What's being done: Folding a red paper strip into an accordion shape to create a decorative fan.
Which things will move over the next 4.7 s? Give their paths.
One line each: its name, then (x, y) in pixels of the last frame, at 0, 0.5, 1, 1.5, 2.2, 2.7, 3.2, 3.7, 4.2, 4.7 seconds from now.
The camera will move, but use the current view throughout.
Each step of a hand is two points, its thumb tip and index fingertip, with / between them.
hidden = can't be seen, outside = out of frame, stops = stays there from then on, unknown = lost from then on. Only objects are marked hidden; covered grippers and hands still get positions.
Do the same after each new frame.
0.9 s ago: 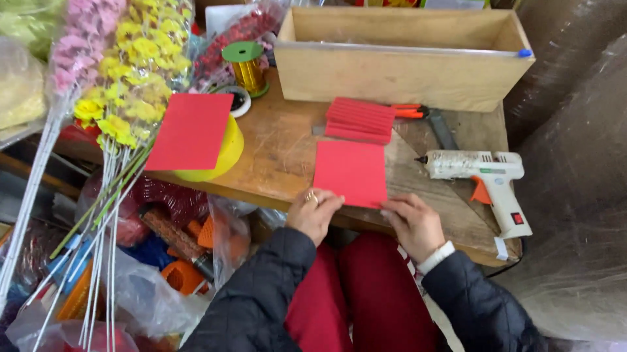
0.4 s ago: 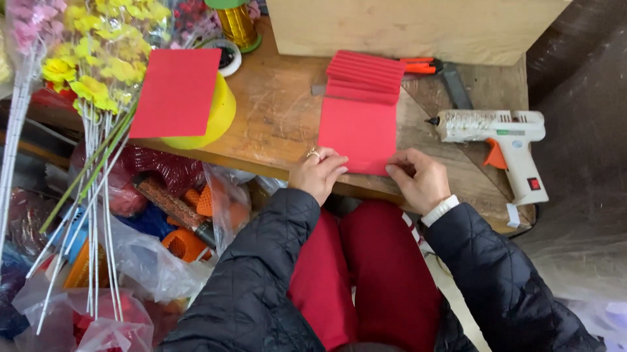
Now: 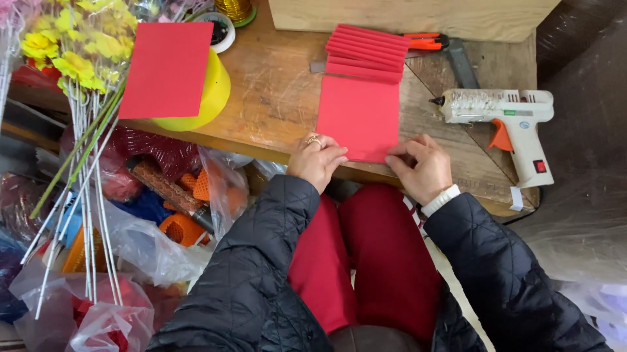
left hand: (346, 158)/(345, 152) (371, 184)/(359, 155) (386, 203)/(360, 157) (384, 200)/(361, 155) (369, 190)/(348, 150) (368, 192)/(349, 152) (369, 195)/(347, 152) (367, 193)/(348, 152) (344, 190)/(341, 149) (320, 180)/(326, 150)
right hand: (391, 158)/(391, 150) (387, 166)/(388, 160) (391, 184)/(388, 161) (395, 170)/(385, 156) (373, 167)/(362, 152) (373, 168)/(363, 150) (383, 172)/(371, 153) (405, 171)/(392, 159) (358, 181)/(355, 154) (357, 185)/(355, 152)

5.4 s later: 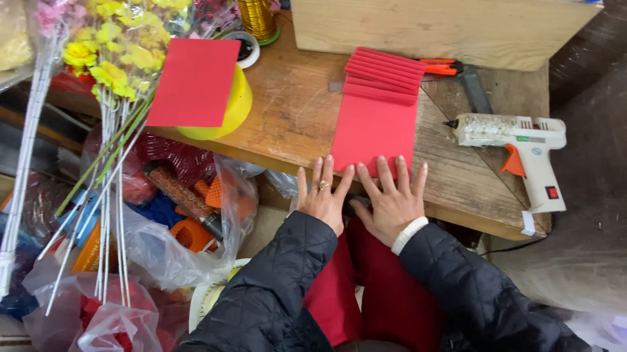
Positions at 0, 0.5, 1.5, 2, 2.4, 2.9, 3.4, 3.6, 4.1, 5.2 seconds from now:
red paper sheet: (373, 135) (374, 137) (361, 143) (346, 116) (368, 145) (377, 136) stops
left hand: (332, 212)/(352, 168) (335, 215)/(351, 167) (345, 191)/(316, 186) (354, 175)/(361, 149) (370, 184)/(376, 170) (366, 167)/(368, 159) (365, 172)/(364, 166) (366, 172)/(364, 166) (381, 188)/(371, 167) (391, 216)/(374, 173)
right hand: (355, 205)/(360, 165) (397, 208)/(406, 172) (394, 210)/(396, 176) (402, 199)/(413, 170) (397, 186)/(397, 178) (405, 170)/(409, 164) (404, 170)/(407, 163) (404, 171)/(406, 164) (403, 172)/(406, 165) (384, 194)/(382, 173)

